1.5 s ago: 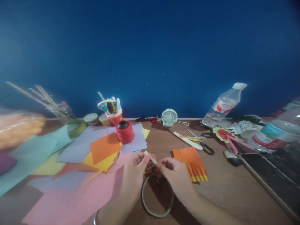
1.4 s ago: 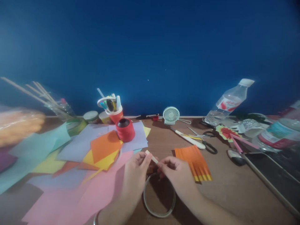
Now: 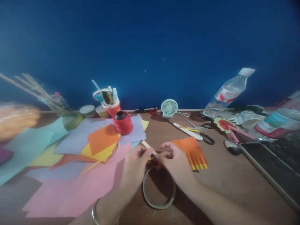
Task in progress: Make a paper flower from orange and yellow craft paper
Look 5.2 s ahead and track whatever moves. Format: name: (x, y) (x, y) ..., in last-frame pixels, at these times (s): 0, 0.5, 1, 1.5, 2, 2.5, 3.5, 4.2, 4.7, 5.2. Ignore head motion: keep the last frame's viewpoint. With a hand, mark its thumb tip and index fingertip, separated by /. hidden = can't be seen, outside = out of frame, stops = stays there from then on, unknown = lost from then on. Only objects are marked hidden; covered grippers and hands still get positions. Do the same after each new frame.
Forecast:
thin roll of double-sided tape: (159, 187) (159, 187) (157, 187) (158, 181) (158, 181) (159, 182) (161, 182) (163, 191) (167, 198) (167, 201)
yellow paper strip: (148, 147) (148, 146) (145, 146) (150, 141) (151, 139) (150, 140) (150, 142) (149, 147) stops
left hand: (154, 148)/(154, 155) (155, 149)/(155, 155) (145, 143)/(146, 149) (155, 152)/(151, 146) (154, 152)/(152, 146) (152, 154)/(153, 149) (149, 154)/(153, 154) (145, 152)/(151, 153) (145, 151)/(151, 150) (145, 152)/(152, 150)
right hand: (157, 154)/(161, 149) (155, 153)/(162, 150) (154, 158)/(159, 157) (158, 153)/(161, 153) (158, 152)/(162, 152) (158, 153)/(164, 153) (159, 151)/(164, 152) (159, 151)/(163, 153) (155, 154)/(157, 159) (154, 156)/(156, 161)

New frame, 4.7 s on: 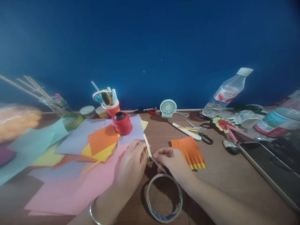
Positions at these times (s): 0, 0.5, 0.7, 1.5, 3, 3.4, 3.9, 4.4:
thin roll of double-sided tape: (164, 198) (165, 200) (161, 196) (160, 195) (158, 195) (157, 194) (156, 194) (154, 191)
yellow paper strip: (147, 148) (148, 148) (147, 147) (147, 146) (146, 145) (146, 144) (146, 143) (146, 140)
left hand: (143, 151)/(149, 151) (143, 152)/(150, 150) (143, 154)/(152, 151) (150, 146)/(152, 152) (148, 145)/(150, 151) (150, 148)/(152, 152) (150, 147)/(153, 152) (152, 149)/(153, 154)

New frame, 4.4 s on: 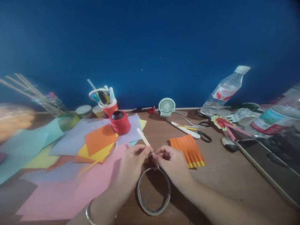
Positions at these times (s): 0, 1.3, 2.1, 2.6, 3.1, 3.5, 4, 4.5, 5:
thin roll of double-sided tape: (154, 191) (155, 189) (152, 183) (155, 176) (157, 174) (160, 167) (160, 169) stops
yellow paper strip: (145, 139) (147, 139) (148, 157) (154, 174) (150, 170) (151, 169) (151, 172) stops
black-handled scissors: (198, 129) (198, 129) (198, 129) (198, 129) (198, 129) (198, 129) (196, 126) (191, 125) (194, 127)
left hand: (151, 148)/(152, 153) (152, 149)/(153, 152) (152, 152)/(151, 151) (156, 154)/(154, 150) (158, 159)/(154, 149) stops
right hand: (154, 156)/(157, 156) (155, 155)/(165, 154) (153, 155)/(155, 156) (160, 151)/(157, 151) (162, 147)/(160, 141) (178, 132)/(172, 121) (202, 127)/(198, 130) (193, 125)/(191, 128) (202, 125)/(196, 120)

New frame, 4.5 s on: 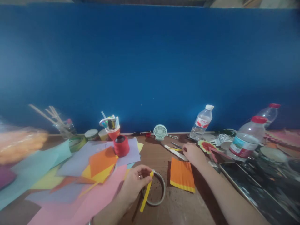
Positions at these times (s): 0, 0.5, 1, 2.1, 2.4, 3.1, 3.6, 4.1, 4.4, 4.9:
thin roll of double-sided tape: (154, 189) (154, 191) (153, 188) (158, 190) stops
yellow paper strip: (147, 192) (148, 194) (148, 191) (150, 198) (152, 201) stops
black-handled scissors: (182, 149) (186, 150) (198, 153) (174, 176) (172, 179) (170, 179) (170, 180) (169, 178) stops
left hand: (153, 178)/(152, 172) (153, 180)/(151, 171) (152, 177)/(149, 166) (155, 183)/(153, 166) (157, 186)/(154, 167) stops
right hand: (185, 149)/(183, 152) (192, 149)/(187, 144) (195, 151)/(197, 152) (179, 179)/(191, 195) (176, 184)/(188, 199) (173, 185)/(185, 197) (173, 186)/(185, 197) (173, 184)/(184, 194) (172, 183)/(183, 195) (172, 184)/(184, 191)

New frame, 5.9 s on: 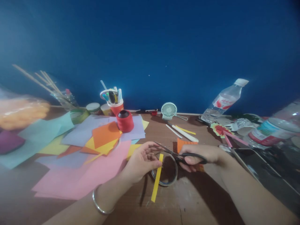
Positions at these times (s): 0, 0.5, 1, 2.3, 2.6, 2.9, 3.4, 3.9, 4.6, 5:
thin roll of double-sided tape: (165, 169) (165, 169) (165, 169) (152, 163) (141, 161) (129, 159) stops
yellow paper strip: (157, 178) (157, 179) (154, 171) (178, 141) (173, 145) (172, 147) (169, 143) (169, 143) (170, 144) hidden
black-handled scissors: (178, 156) (183, 146) (193, 122) (203, 126) stops
left hand: (164, 164)/(160, 147) (161, 165)/(162, 149) (159, 156)/(157, 150) (149, 181)/(151, 182) unknown
right hand: (186, 162)/(192, 173) (197, 143)/(187, 165) (198, 127)/(199, 127) (181, 140)/(175, 144) (174, 146)/(169, 147) (172, 147)/(169, 153) (173, 143)/(171, 145) (174, 143)/(171, 145) (176, 147)/(172, 145) (175, 146)/(173, 147)

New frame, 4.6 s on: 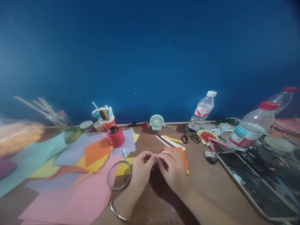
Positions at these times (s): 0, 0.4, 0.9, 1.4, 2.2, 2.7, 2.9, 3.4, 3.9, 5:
yellow paper strip: (156, 156) hidden hidden hidden hidden (157, 157) (156, 154) (148, 145) (160, 164) (173, 156)
pleated orange paper with yellow edge: (180, 157) (180, 157) (180, 157) (180, 157) (180, 157) (180, 157) (180, 157) (180, 157) (180, 157) (174, 162)
white tape backing strip: hidden hidden hidden hidden hidden hidden (165, 151) (181, 148) (202, 139) hidden
left hand: (154, 156)/(154, 159) (156, 158)/(157, 161) (155, 159)/(157, 162) (155, 158)/(156, 161) (154, 160)/(156, 163) (153, 159)/(154, 160) (151, 156)/(151, 156) (137, 148)/(136, 149) (149, 155)/(149, 155) (164, 166)/(168, 158)
right hand: (161, 158)/(158, 157) (160, 158)/(159, 159) (160, 158)/(159, 161) (160, 158)/(158, 160) (160, 159)/(159, 162) (163, 155)/(163, 158) (168, 149)/(168, 152) (188, 139)/(189, 142) (182, 140)/(182, 138) (169, 150)/(169, 146)

